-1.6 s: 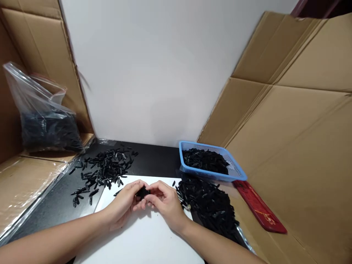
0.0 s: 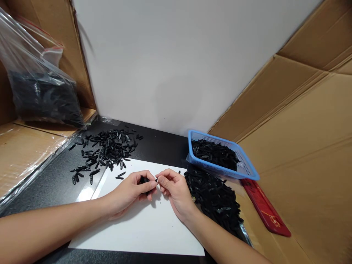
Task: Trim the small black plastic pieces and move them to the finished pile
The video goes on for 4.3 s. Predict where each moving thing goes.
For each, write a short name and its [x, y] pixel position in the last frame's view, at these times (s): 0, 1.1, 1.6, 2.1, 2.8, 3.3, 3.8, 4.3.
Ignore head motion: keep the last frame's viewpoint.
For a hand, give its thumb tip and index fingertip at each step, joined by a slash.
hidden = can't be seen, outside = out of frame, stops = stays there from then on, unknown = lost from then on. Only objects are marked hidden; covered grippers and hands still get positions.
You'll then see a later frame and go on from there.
left hand: [159, 181]/[155, 185] [157, 179]/[154, 175] [156, 176]/[155, 174] [156, 179]/[152, 175] [155, 172]/[151, 182] [157, 175]/[155, 179] [159, 178]/[153, 185] [155, 173]/[158, 168]
right hand: [158, 176]/[158, 177] [156, 174]/[159, 180] [160, 173]/[158, 175] [163, 170]/[162, 176] [157, 176]/[156, 178] [160, 174]/[159, 176] stops

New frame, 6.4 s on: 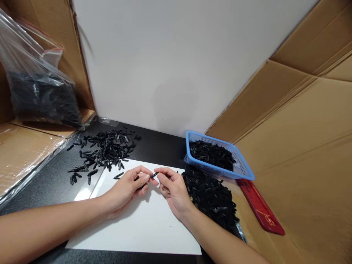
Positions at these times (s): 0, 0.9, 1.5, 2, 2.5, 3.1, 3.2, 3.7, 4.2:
bunch of small black plastic pieces: hidden hidden [164, 177] [164, 179] [165, 179] [166, 181] [166, 182] [171, 184] hidden
left hand: [154, 173]/[153, 176] [157, 179]/[156, 182] [157, 178]/[154, 186] [156, 182]/[153, 190] [156, 184]/[152, 192] [158, 184]/[152, 191] [157, 184]/[151, 190] [151, 190]/[150, 191] [158, 187]/[151, 194]
right hand: [157, 174]/[155, 171] [159, 174]/[159, 174] [157, 176]/[158, 176] [154, 177]/[155, 180] [156, 177]/[154, 181] [158, 177]/[154, 183] [158, 178]/[154, 183] [162, 177]/[155, 184] [160, 175]/[161, 178]

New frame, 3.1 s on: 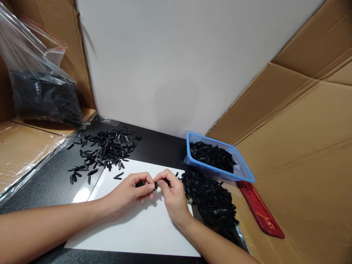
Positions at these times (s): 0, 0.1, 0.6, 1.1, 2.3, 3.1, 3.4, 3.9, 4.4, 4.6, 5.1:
left hand: [158, 184]/[152, 191] [158, 184]/[151, 191] [151, 190]/[151, 192] [158, 187]/[151, 194] [151, 179]/[153, 178] [153, 180]/[146, 180] [152, 179]/[146, 181] [152, 178]/[148, 179] [146, 169]/[151, 171] [151, 177]/[156, 173] [153, 175]/[151, 178]
right hand: [158, 178]/[155, 183] [158, 178]/[154, 183] [162, 177]/[156, 184] [160, 175]/[161, 179] [159, 174]/[156, 178] [160, 176]/[159, 181] [160, 173]/[162, 180] [156, 175]/[155, 181] [156, 178]/[156, 183] [156, 176]/[155, 176] [162, 171]/[161, 180]

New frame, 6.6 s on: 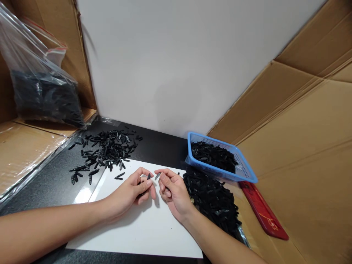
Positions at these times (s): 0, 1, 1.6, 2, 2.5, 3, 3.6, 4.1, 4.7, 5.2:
handful of small black plastic pieces: [141, 188] [143, 184] [143, 186] [145, 186] [144, 187] [143, 187] [143, 186] [142, 185] [140, 181] [139, 182]
small black plastic piece: hidden hidden [147, 183] [147, 186] [157, 180] [156, 183] [155, 184] [155, 185] [159, 179] hidden
left hand: [155, 178]/[154, 178] [154, 188]/[156, 182] [159, 185]/[159, 177] [161, 192]/[161, 174] [160, 187]/[161, 177] [161, 186]/[155, 188] [161, 189]/[154, 190] [160, 186]/[152, 190] [157, 178]/[156, 175] [157, 177]/[152, 182]
right hand: [160, 173]/[156, 174] [159, 174]/[157, 175] [163, 171]/[160, 181] [148, 183]/[149, 185] [158, 174]/[161, 178] [157, 176]/[161, 181] [157, 176]/[160, 182] [157, 175]/[157, 181] [162, 172]/[158, 176] [164, 172]/[158, 175]

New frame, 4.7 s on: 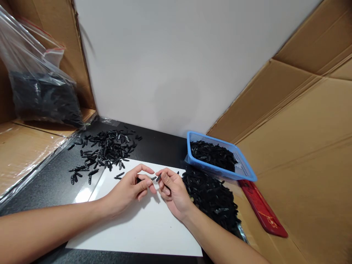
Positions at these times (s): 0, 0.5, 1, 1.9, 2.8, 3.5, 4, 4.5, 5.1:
handful of small black plastic pieces: [139, 180] [138, 181] [138, 180] [142, 180] [145, 179] [144, 180] [140, 192] [143, 182] [144, 179]
left hand: [156, 177]/[155, 175] [156, 177]/[151, 181] [156, 178]/[150, 185] [157, 178]/[156, 179] [155, 180]/[155, 177] [157, 181]/[150, 180] [156, 173]/[156, 187] [159, 181]/[155, 186] [157, 177]/[153, 182]
right hand: [161, 171]/[158, 176] [163, 172]/[157, 174] [157, 175]/[158, 178] [159, 173]/[162, 179] [190, 179]/[195, 187] [151, 177]/[151, 183] [159, 171]/[158, 179] [159, 172]/[161, 180] [160, 173]/[157, 174]

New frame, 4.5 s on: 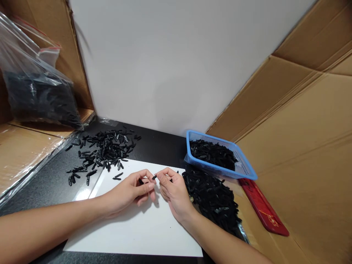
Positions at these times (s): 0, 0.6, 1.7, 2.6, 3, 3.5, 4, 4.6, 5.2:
handful of small black plastic pieces: [141, 183] [142, 179] [141, 187] [137, 197] [147, 188] [144, 181] [141, 178] [150, 177] [150, 175]
few small black plastic pieces: [171, 180] hidden hidden [167, 188] [169, 186] [164, 186] [169, 182] stops
left hand: [158, 182]/[154, 186] [156, 178]/[151, 182] [157, 178]/[155, 195] [150, 196]/[157, 190] [154, 188]/[157, 186] [152, 170]/[152, 174] [142, 164]/[144, 171] [152, 178]/[147, 172] [153, 179]/[146, 174]
right hand: [157, 172]/[160, 180] [158, 173]/[156, 174] [158, 173]/[156, 173] [159, 171]/[159, 176] [163, 170]/[162, 174] [148, 183]/[151, 182] [154, 178]/[152, 177] [156, 178]/[156, 177] [154, 178]/[153, 176]

